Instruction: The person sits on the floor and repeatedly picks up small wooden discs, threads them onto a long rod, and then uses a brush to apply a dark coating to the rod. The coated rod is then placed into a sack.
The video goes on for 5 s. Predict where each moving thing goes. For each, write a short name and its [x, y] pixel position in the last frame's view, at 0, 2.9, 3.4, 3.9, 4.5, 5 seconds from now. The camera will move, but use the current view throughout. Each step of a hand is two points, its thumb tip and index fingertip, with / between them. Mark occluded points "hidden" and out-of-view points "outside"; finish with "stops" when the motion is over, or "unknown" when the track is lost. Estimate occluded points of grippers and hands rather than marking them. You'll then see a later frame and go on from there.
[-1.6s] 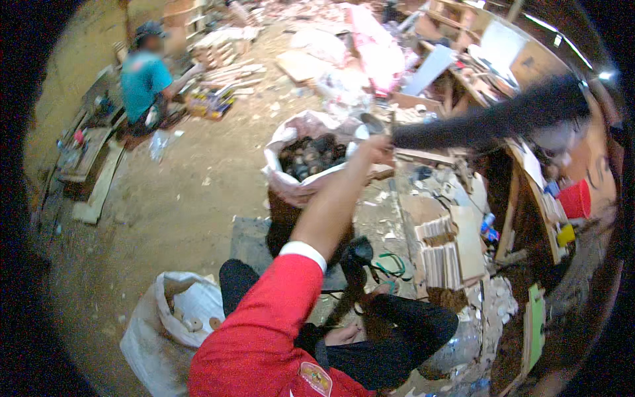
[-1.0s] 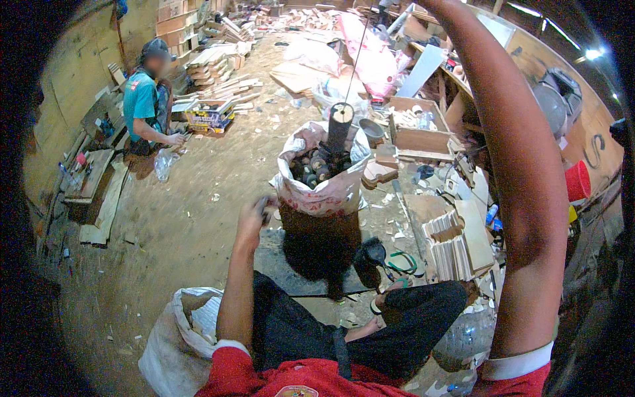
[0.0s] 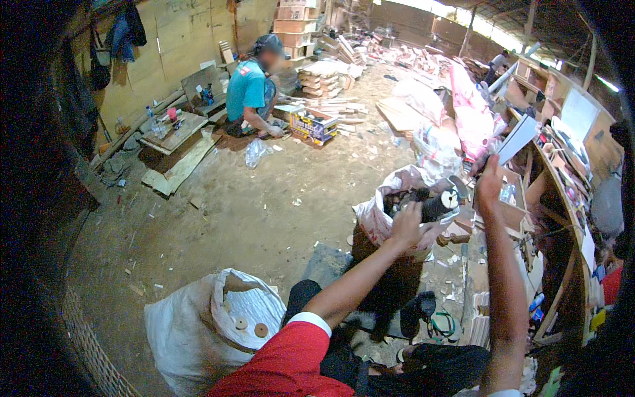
thin metal rod: [466, 186] hidden hidden hidden [296, 252] hidden
left hand: [426, 224]/[420, 203] [387, 218]/[388, 227] [390, 212]/[394, 220] [418, 320]/[429, 293] [336, 275]/[338, 273] [235, 308]/[235, 307]

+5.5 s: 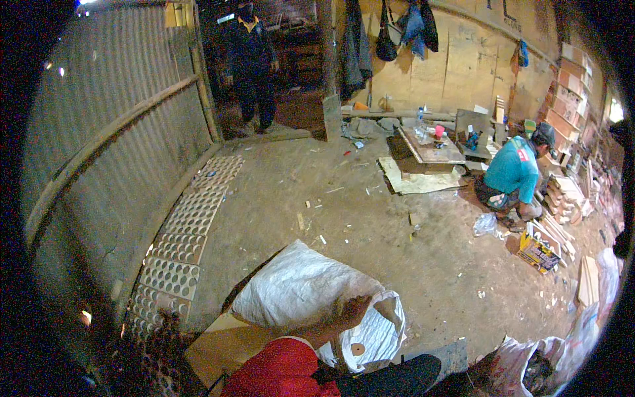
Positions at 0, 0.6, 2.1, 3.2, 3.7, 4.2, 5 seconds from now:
plain white woven sack: [313, 298] [325, 310] [317, 314] [324, 315] [330, 312] stops
small pale wooden discs: [357, 348] hidden hidden hidden hidden hidden [417, 326]
left hand: [369, 306]/[364, 303] [374, 272]/[368, 265] [257, 293]/[256, 297] [266, 279]/[261, 282] [280, 270]/[272, 274] [277, 262]/[269, 266] [370, 328]/[377, 316]
right hand: outside/[479, 390] outside outside outside outside outside outside

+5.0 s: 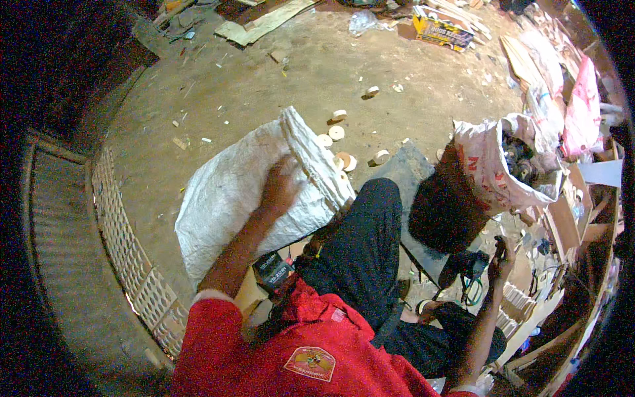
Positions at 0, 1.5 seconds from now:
plain white woven sack: [253, 194] [231, 196]
small pale wooden discs: [338, 147] [328, 136]
left hand: [293, 180]/[290, 164] [271, 174]/[279, 170]
right hand: [501, 249]/[499, 237] [579, 304]/[579, 300]

